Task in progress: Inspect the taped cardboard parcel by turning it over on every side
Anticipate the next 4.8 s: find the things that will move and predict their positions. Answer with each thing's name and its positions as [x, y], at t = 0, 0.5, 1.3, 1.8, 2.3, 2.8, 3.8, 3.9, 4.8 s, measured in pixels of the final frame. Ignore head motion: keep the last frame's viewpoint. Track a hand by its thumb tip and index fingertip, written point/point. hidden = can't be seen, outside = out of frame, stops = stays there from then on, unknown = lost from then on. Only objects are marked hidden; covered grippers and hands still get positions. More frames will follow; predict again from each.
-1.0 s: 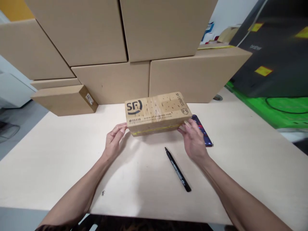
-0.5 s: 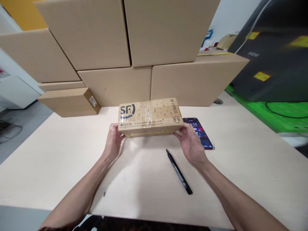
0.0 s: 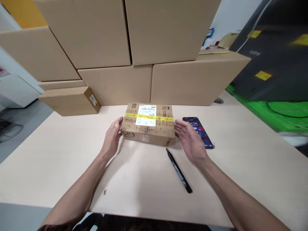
cardboard parcel with yellow tape: [148, 123] [142, 116] [159, 123] [151, 131] [158, 126] [152, 125] [157, 128] [156, 127] [141, 126]
left hand: [119, 122]/[124, 119] [128, 143]/[119, 125] unknown
right hand: [187, 124]/[177, 122] [178, 131]/[169, 125] [193, 120]/[184, 119] [186, 125]/[181, 129] [191, 124]/[183, 122] [187, 133]/[182, 116] [181, 128]/[177, 120] [179, 129]/[176, 119] [175, 132]/[173, 120]

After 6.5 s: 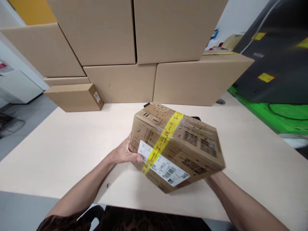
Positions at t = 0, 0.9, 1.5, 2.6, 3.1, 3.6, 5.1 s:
cardboard parcel with yellow tape: [173, 146] [152, 117] [156, 114] [164, 127] [159, 128] [152, 120] [169, 132]
left hand: [144, 160]/[153, 137] [137, 146]/[127, 110] [138, 134]/[132, 111] unknown
right hand: [189, 143]/[180, 139] [199, 118]/[185, 115] [190, 121]/[181, 118] [189, 126]/[186, 116] [186, 143]/[188, 113] [176, 143]/[175, 116] unknown

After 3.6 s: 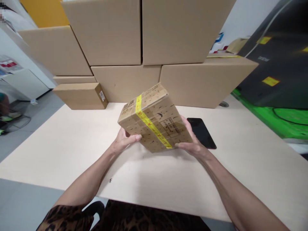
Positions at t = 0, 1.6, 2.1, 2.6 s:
cardboard parcel with yellow tape: [155, 119] [172, 131] [167, 129] [165, 127]
left hand: [140, 138]/[137, 112] [142, 150]/[125, 110] [142, 139]/[141, 123] [136, 133]/[136, 114]

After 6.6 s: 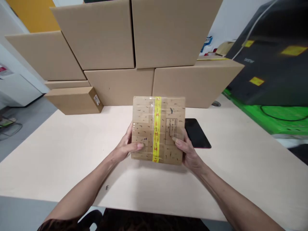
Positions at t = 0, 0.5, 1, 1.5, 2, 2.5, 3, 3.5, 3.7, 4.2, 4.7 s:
cardboard parcel with yellow tape: [158, 130] [161, 125] [152, 168] [163, 169] [123, 121] [168, 122] [148, 122] [148, 120] [152, 121] [158, 125] [151, 124]
left hand: [144, 145]/[142, 119] [130, 138]/[141, 125] [136, 131]/[137, 125] [143, 146]/[143, 124] [116, 136]/[95, 114] [152, 155]/[138, 122] [131, 147]/[137, 125] [139, 141]/[120, 109] [139, 141]/[124, 111] [130, 128]/[131, 114] [127, 128]/[126, 117]
right hand: [174, 138]/[172, 121] [188, 150]/[184, 114] [174, 137]/[167, 125] [184, 134]/[180, 123] [182, 133]/[178, 121] [189, 129]/[184, 120] [180, 128]/[177, 120] [166, 134]/[168, 125] [170, 133]/[170, 126] [189, 121]/[183, 123] [183, 126]/[176, 122]

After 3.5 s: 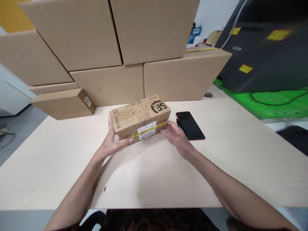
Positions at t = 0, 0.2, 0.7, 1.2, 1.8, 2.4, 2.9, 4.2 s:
cardboard parcel with yellow tape: [141, 119] [145, 119] [151, 122] [143, 122] [149, 123] [158, 125] [149, 123] [145, 121]
left hand: [133, 140]/[112, 110] [133, 140]/[116, 111] [123, 128]/[123, 114] [119, 128]/[119, 118] [128, 139]/[121, 113] [132, 138]/[125, 118] [109, 122]/[128, 121] [117, 124]/[124, 116]
right hand: [160, 130]/[161, 121] [163, 129]/[163, 122] [181, 116]/[175, 118] [175, 121]/[169, 118] [176, 124]/[173, 113] [195, 114]/[183, 113] [186, 121]/[179, 119] [179, 124]/[172, 115]

